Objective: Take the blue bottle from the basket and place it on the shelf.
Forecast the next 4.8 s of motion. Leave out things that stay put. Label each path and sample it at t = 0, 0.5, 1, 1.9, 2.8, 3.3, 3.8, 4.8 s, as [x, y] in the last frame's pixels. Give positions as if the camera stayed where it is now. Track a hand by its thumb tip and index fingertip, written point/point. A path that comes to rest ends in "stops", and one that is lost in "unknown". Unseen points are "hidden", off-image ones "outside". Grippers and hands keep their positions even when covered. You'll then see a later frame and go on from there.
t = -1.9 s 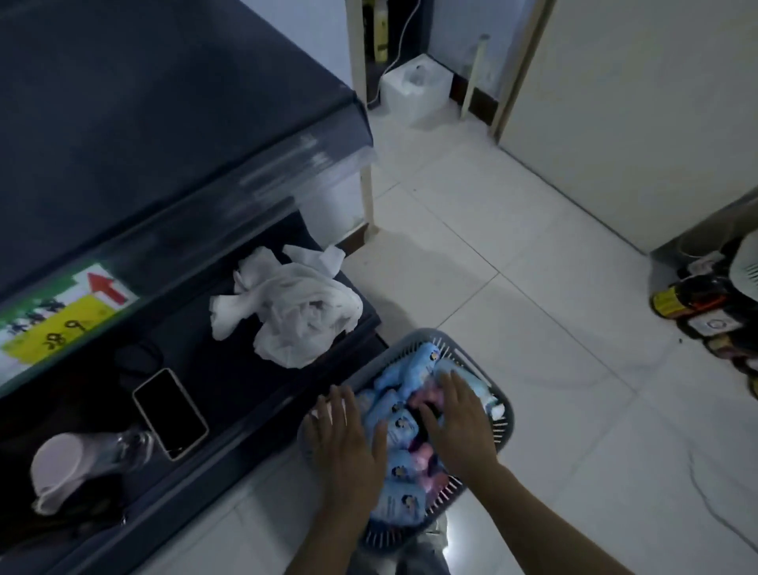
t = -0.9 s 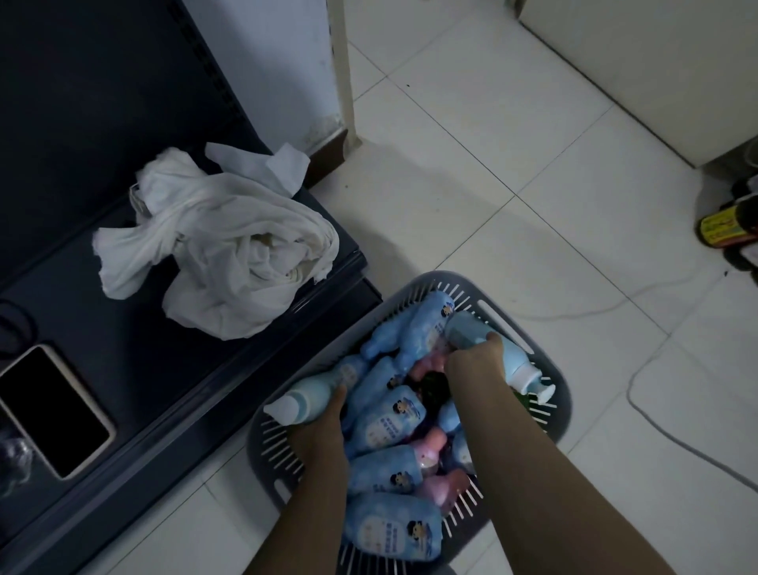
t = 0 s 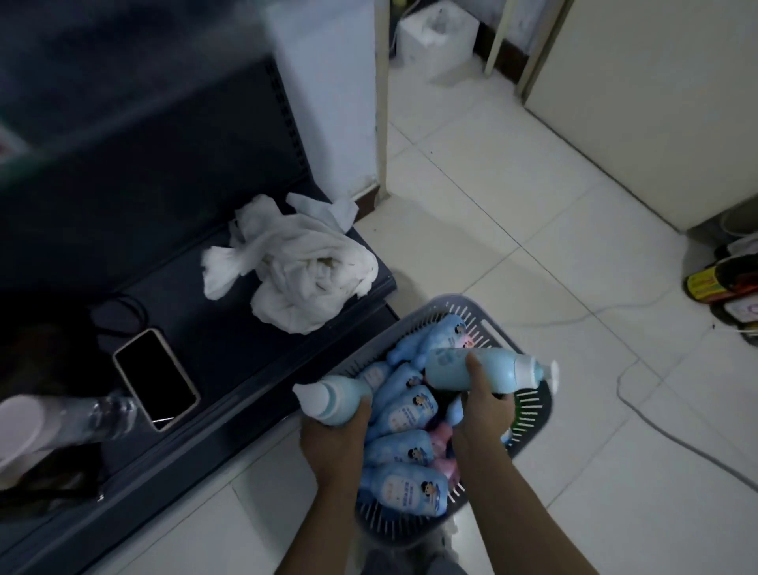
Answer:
light blue pump bottle: [335, 400] outside hidden hidden hidden hidden hidden hidden
light blue pump bottle: [483, 370] [257, 447] hidden hidden hidden hidden hidden hidden
left hand: [371, 400]/[336, 396] [68, 556]/outside unknown
right hand: [472, 356]/[484, 364] [114, 529]/[232, 324] unknown

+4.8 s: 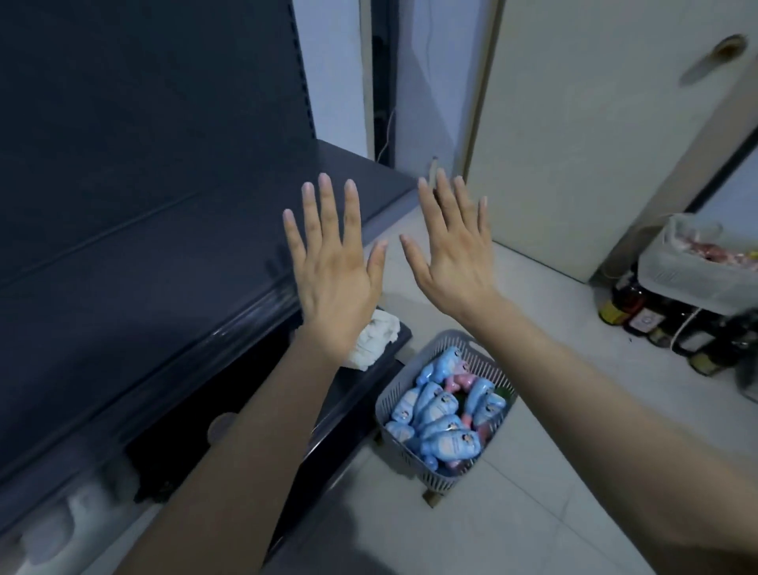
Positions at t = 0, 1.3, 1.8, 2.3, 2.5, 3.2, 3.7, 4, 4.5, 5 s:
blue cartoon bottle: [452, 446] [452, 446] [435, 441] [418, 437] [397, 420] [67, 518] outside outside outside outside
blue cartoon bottle: [441, 427] [441, 427] [437, 422] [433, 417] [433, 389] [186, 378] outside outside outside outside
right hand: [405, 231]/[424, 179] [446, 423]/[437, 406] unknown

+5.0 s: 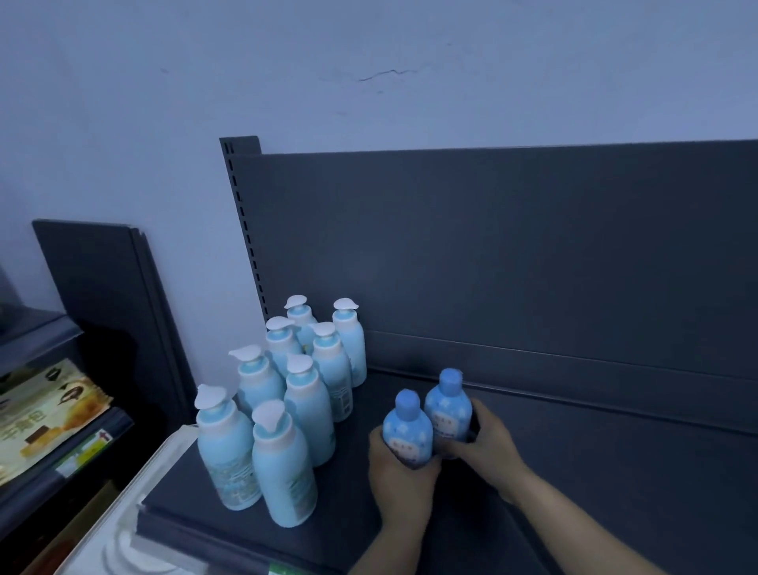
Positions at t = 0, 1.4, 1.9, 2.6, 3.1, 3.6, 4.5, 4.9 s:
blue cartoon bottle: [407, 433] [388, 397] stops
blue cartoon bottle: [448, 410] [406, 367] stops
left hand: [450, 457]/[403, 423] [449, 243]/[416, 198] [738, 255]/[668, 170] unknown
right hand: [432, 446]/[444, 405] [476, 232]/[516, 173] outside unknown

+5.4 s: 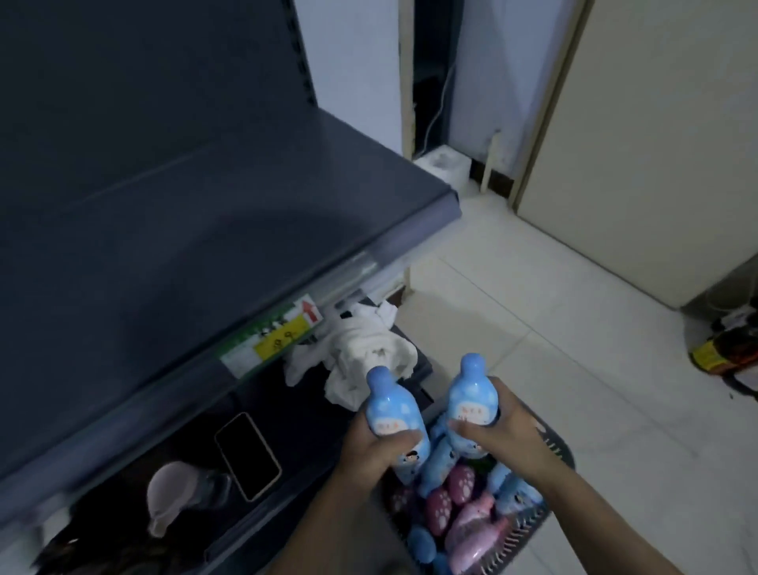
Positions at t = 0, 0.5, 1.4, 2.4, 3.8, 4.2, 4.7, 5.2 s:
blue cartoon bottle: [396, 423] [82, 498] hidden hidden hidden hidden hidden hidden
blue cartoon bottle: [473, 407] [306, 353] hidden hidden hidden hidden hidden hidden
left hand: [421, 441]/[407, 410] [218, 504]/[201, 390] unknown
right hand: [450, 429]/[467, 395] [289, 391]/[292, 312] unknown

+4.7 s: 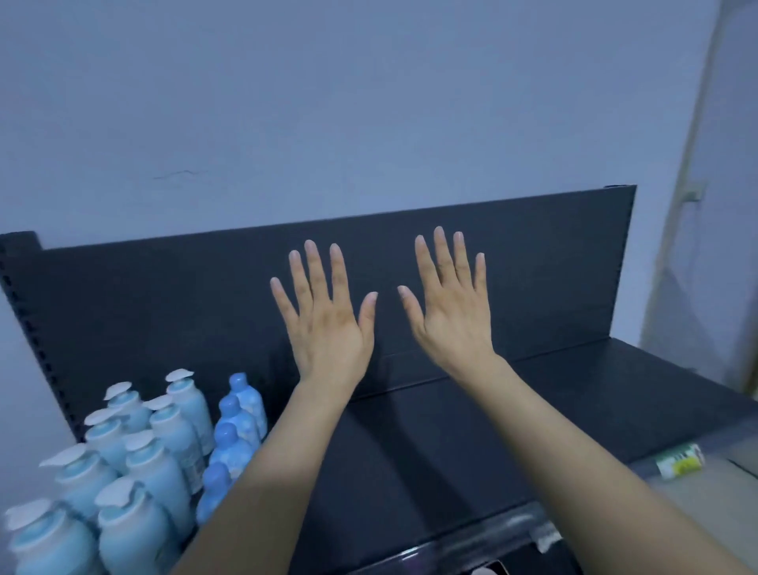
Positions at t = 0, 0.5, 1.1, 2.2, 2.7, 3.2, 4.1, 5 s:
blue cartoon bottle: hidden hidden outside outside outside outside outside [522, 407]
blue cartoon bottle: hidden hidden outside hidden outside outside outside [589, 402]
left hand: [368, 290]/[327, 248] [664, 316]/[620, 267] outside outside outside outside outside [543, 421]/[507, 406]
right hand: [404, 284]/[424, 238] [702, 315]/[727, 266] outside outside outside outside outside [586, 427]/[549, 396]

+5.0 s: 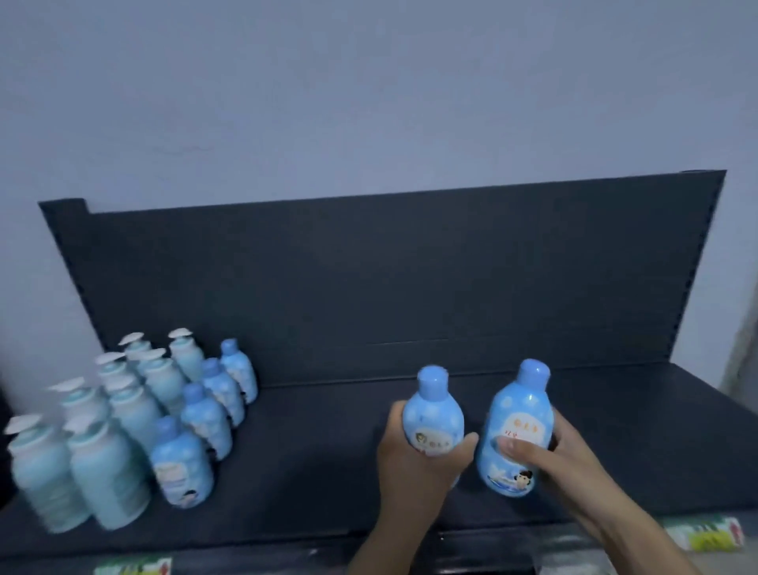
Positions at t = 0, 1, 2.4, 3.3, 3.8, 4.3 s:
blue cartoon bottle: [434, 421] [270, 410] [256, 371] [237, 380] [237, 380] hidden
blue cartoon bottle: [516, 432] [319, 400] [276, 364] [263, 359] [249, 354] hidden
left hand: [475, 442]/[438, 417] [310, 430]/[283, 412] [299, 400]/[251, 383] [315, 217]/[280, 181] [458, 231]/[420, 178] outside
right hand: [502, 459]/[497, 415] [308, 420]/[315, 389] [280, 395]/[288, 369] [343, 209]/[369, 165] [491, 223]/[533, 168] outside

